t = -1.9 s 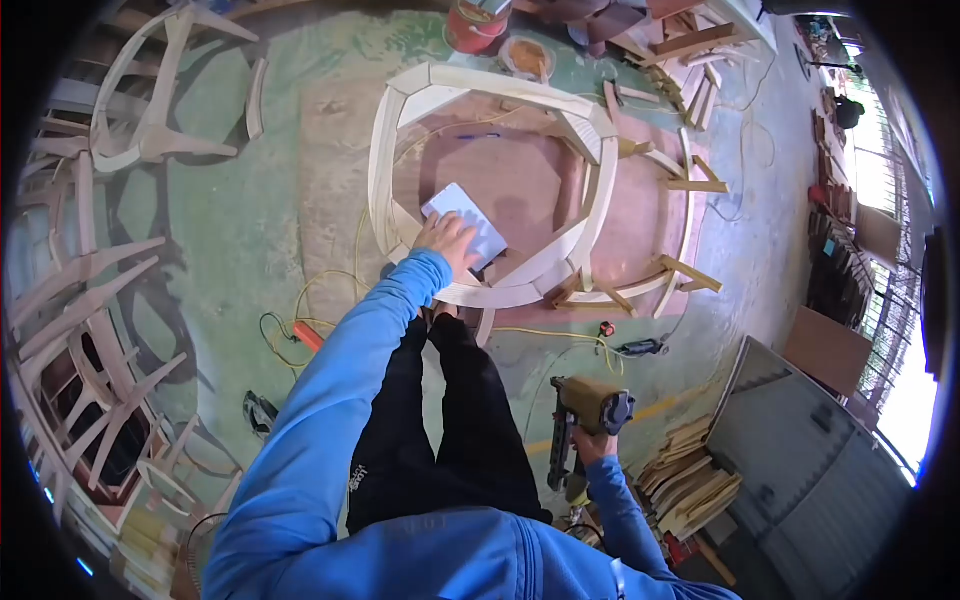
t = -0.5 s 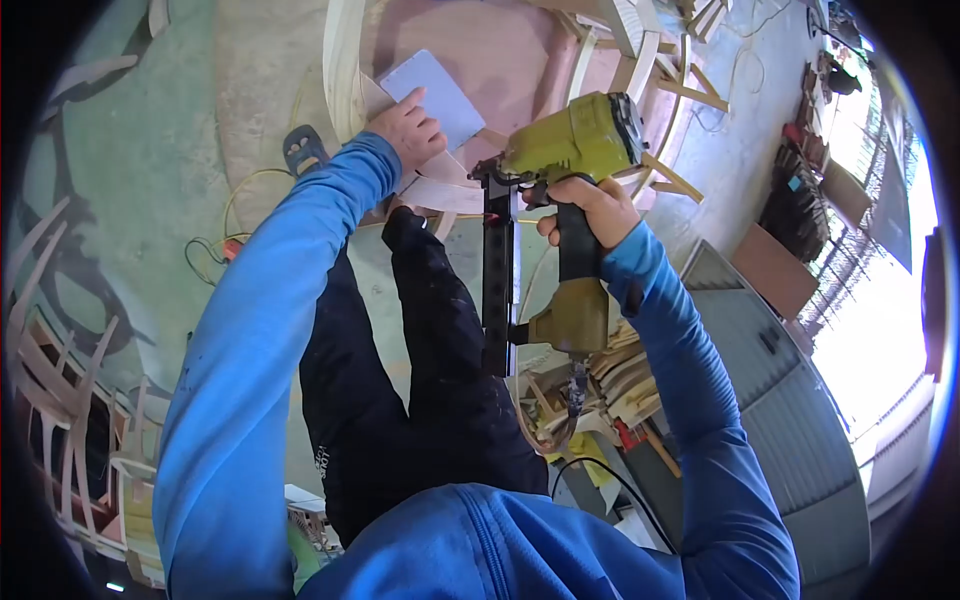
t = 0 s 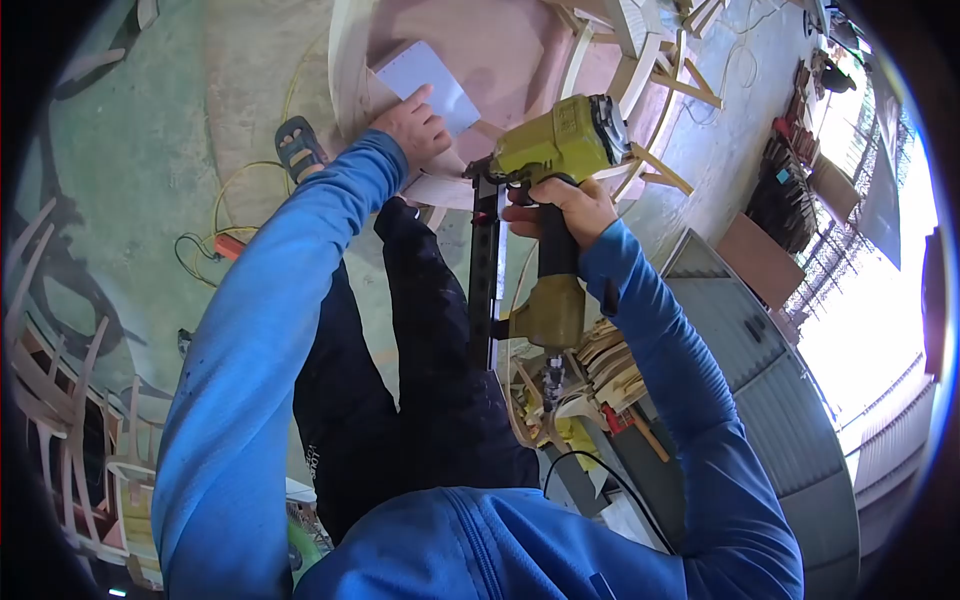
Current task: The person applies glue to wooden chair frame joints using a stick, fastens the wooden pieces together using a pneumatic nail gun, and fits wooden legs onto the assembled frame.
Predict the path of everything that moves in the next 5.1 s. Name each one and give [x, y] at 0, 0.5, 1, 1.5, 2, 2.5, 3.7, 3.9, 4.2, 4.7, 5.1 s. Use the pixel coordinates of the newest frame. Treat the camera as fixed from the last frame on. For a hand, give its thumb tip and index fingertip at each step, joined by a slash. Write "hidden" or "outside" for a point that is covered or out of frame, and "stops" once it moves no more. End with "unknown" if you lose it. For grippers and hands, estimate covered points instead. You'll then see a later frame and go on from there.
yellow-green pneumatic nail gun: [540, 207] [535, 205] [518, 200] [527, 202] [506, 197] [504, 188] [500, 220] [503, 219] [485, 175] [469, 122] [468, 137]
left hand: [433, 138]/[436, 135] [434, 139]/[437, 137] [434, 136]/[433, 137] [420, 130]/[436, 121] [405, 121]/[425, 112] [405, 118]/[422, 114] [302, 131]/[323, 49] [243, 128]/[218, 79] [331, 57]/[304, 43] [366, 37]/[333, 26] [363, 38]/[334, 26]
right hand: [537, 188]/[524, 176] [530, 188]/[518, 179] [512, 183]/[499, 175] [522, 180]/[508, 176] [511, 160]/[492, 158] [506, 155]/[488, 154] [521, 180]/[499, 176] [537, 180]/[511, 173] [526, 134]/[495, 127] [500, 90]/[475, 90] [505, 105]/[478, 103]

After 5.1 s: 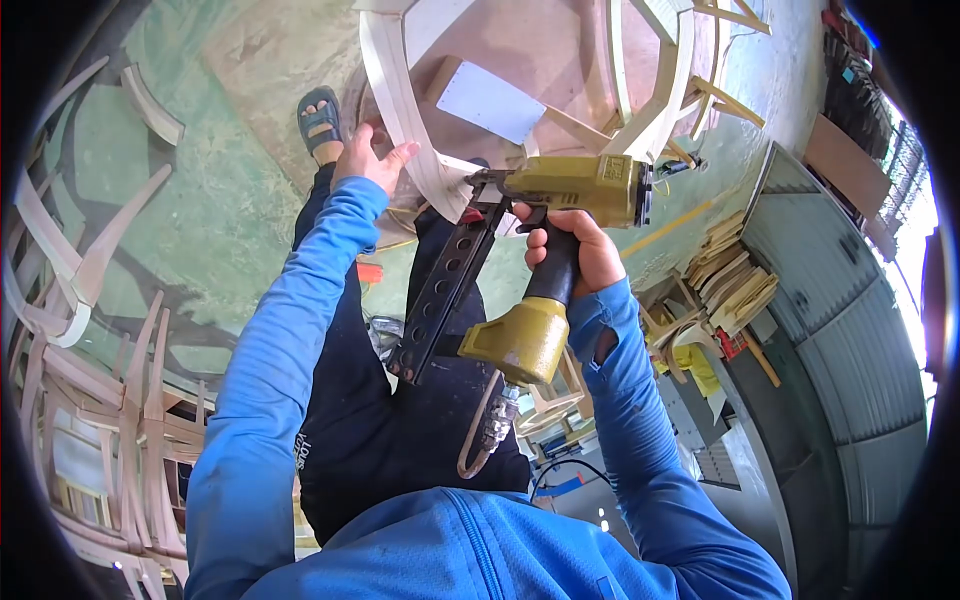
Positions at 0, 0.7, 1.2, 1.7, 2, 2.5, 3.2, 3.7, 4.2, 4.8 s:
yellow-green pneumatic nail gun: [535, 247] [543, 254] [504, 291] [490, 289] [491, 284] [527, 323] [596, 314] [594, 307] [583, 306] [553, 292]
left hand: [415, 145]/[380, 129] [418, 144]/[381, 130] [385, 234]/[421, 249] [409, 278]/[426, 267] [406, 269]/[430, 268] [440, 294]/[471, 297] [603, 279]/[578, 274] [622, 253]/[594, 250] [588, 262]/[568, 249] [436, 322]/[439, 273]
right hand: [556, 217]/[536, 204] [557, 226]/[544, 216] [505, 320]/[485, 252] [452, 320]/[424, 286] [454, 314]/[421, 275] [515, 354]/[482, 300] [605, 302]/[589, 284] [595, 302]/[583, 281] [590, 301]/[581, 286] [586, 277]/[568, 254]

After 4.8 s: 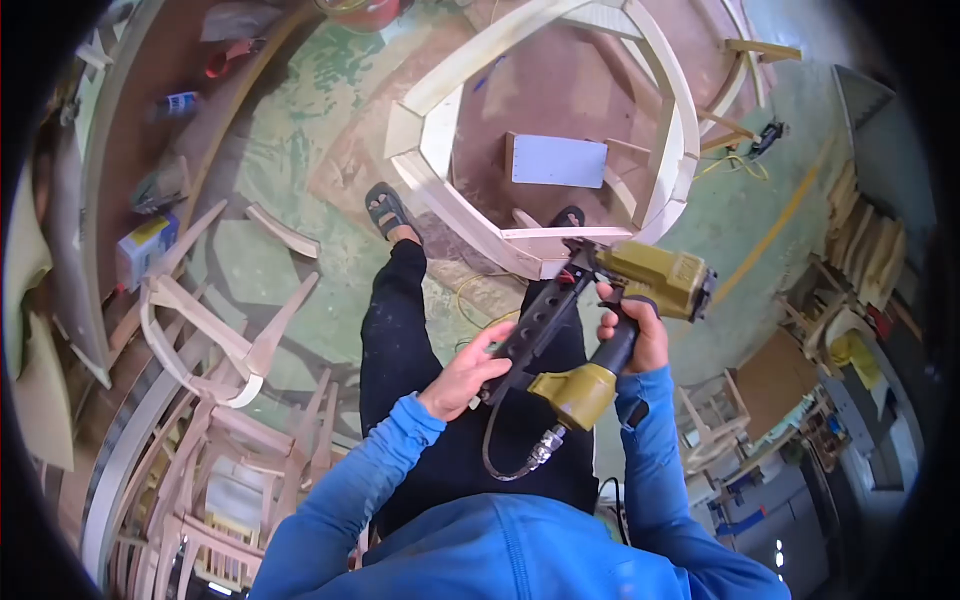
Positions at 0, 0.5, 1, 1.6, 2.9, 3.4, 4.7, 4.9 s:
yellow-green pneumatic nail gun: [603, 322] [463, 228] [466, 221] [509, 167] [505, 200] [482, 147] [442, 78] [435, 80]
left hand: [509, 361]/[515, 326] [359, 317]/[373, 271] [349, 139]/[387, 106] [446, 124]/[466, 130] [418, 125]/[421, 128] [452, 53]/[439, 83] outside/[388, 39] [369, 5]/[388, 44]
right hand: [628, 303]/[615, 287] [473, 194]/[466, 189] [482, 197]/[473, 199] [520, 146]/[493, 158] [553, 179]/[540, 175] [542, 157]/[525, 146] [400, 69]/[418, 25] [395, 72]/[414, 31]

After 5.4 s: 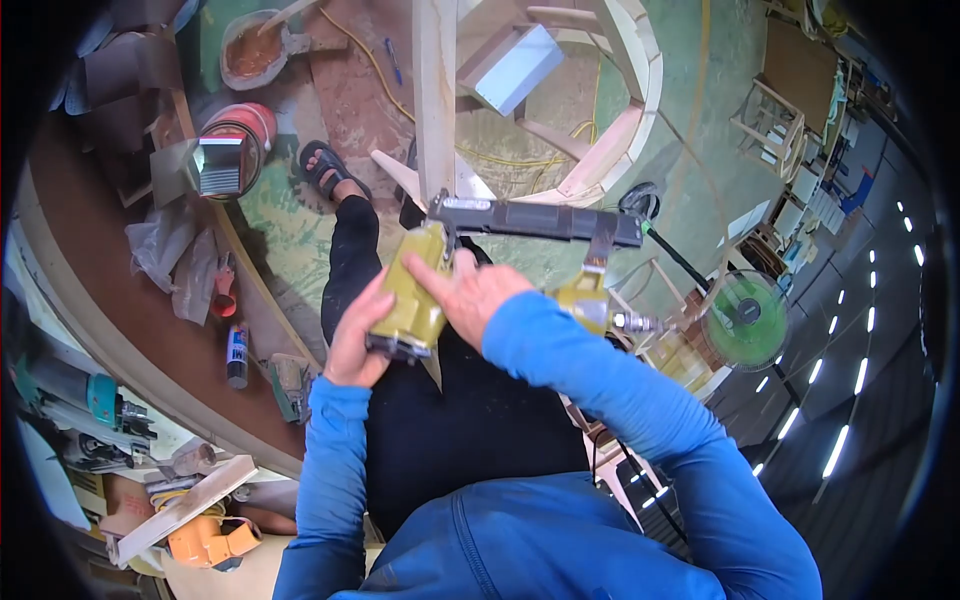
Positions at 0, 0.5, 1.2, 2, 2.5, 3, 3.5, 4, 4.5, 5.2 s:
yellow-green pneumatic nail gun: [483, 273] [562, 267] [544, 256] [575, 262] [536, 310] [548, 275] [547, 276] [627, 333] [684, 417] [761, 323]
left hand: [391, 297]/[405, 268] [492, 320]/[480, 295] [499, 305]/[471, 265] [540, 320]/[513, 288] [454, 297]/[489, 290] [490, 292]/[507, 282] [485, 293]/[504, 288] [451, 329]/[453, 336] [326, 385]/[329, 393] [613, 320]/[599, 312]
right hand: [462, 299]/[422, 258] [551, 282]/[545, 257] [557, 222]/[538, 224] [580, 237]/[570, 238] [552, 328]/[524, 279] [523, 314]/[499, 295] [525, 313]/[497, 302] [623, 358]/[634, 309] [667, 426]/[705, 406] [749, 337]/[773, 314]

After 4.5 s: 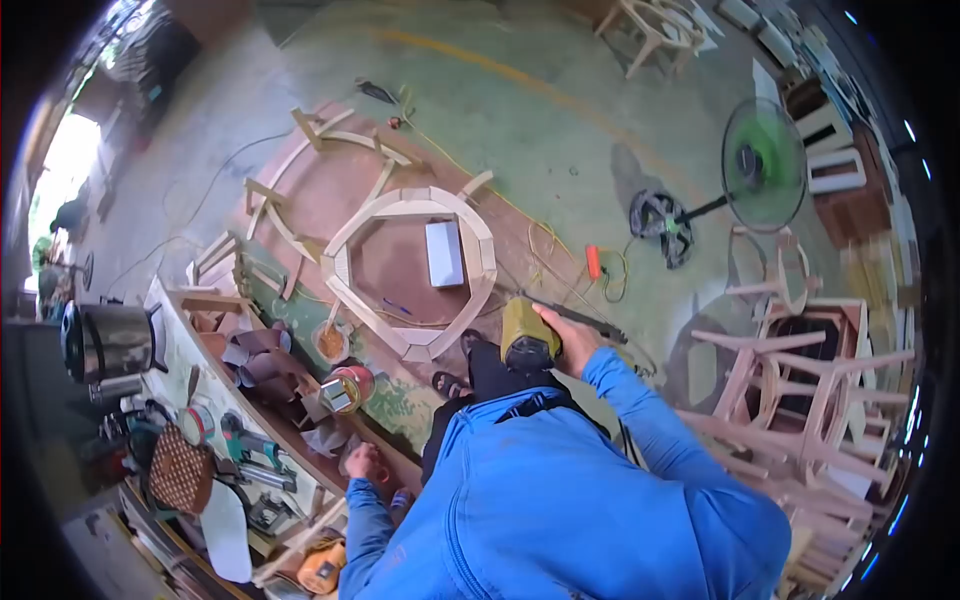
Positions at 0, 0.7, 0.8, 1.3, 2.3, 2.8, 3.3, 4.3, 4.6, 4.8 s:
yellow-green pneumatic nail gun: [540, 330] [627, 176] [637, 151] [567, 84] [369, 177] [419, 208] [427, 203] [439, 202] [401, 206] [379, 211]
left hand: [370, 445]/[373, 450] [489, 326]/[488, 330] [513, 313]/[509, 318] [515, 300]/[518, 301] [471, 196]/[473, 196] [457, 211]/[460, 213] stops
right hand: [548, 350]/[538, 305] [645, 193]/[626, 154] [648, 167]/[630, 132] [585, 81]/[552, 66] [369, 182]/[370, 188] [418, 217]/[422, 215] [427, 213]/[428, 213] [437, 210]/[438, 213] [401, 214]/[402, 214] [384, 213]/[380, 223]

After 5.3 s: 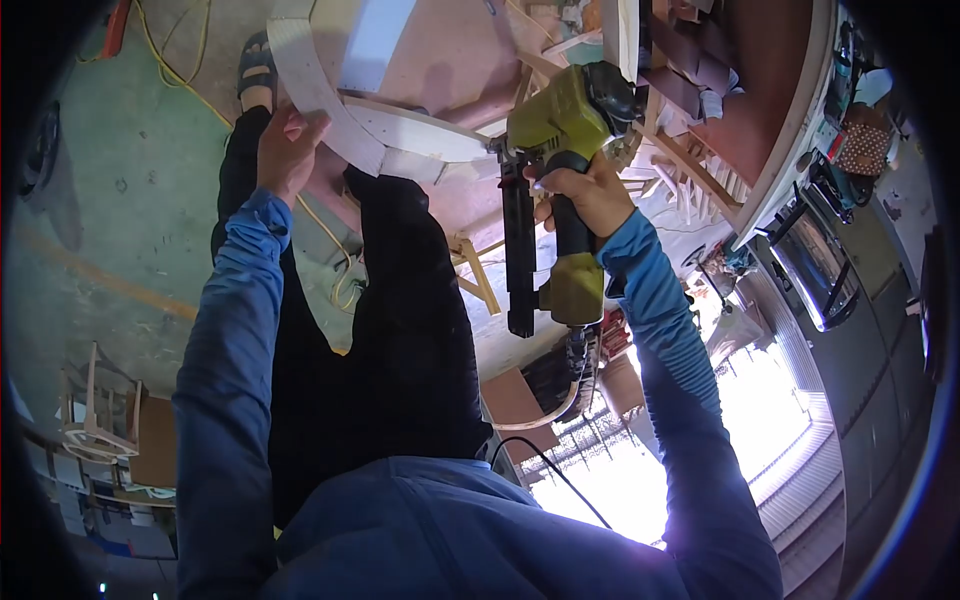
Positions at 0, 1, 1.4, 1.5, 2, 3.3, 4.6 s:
yellow-green pneumatic nail gun: [558, 187] [522, 195] [528, 193] [522, 196] [478, 202] [556, 206] [545, 189]
right hand: [549, 180]/[551, 148] [517, 192]/[523, 161] [516, 194]/[519, 170] [515, 187]/[511, 172] [480, 177]/[471, 165] [554, 196]/[544, 180] [538, 197]/[545, 156]

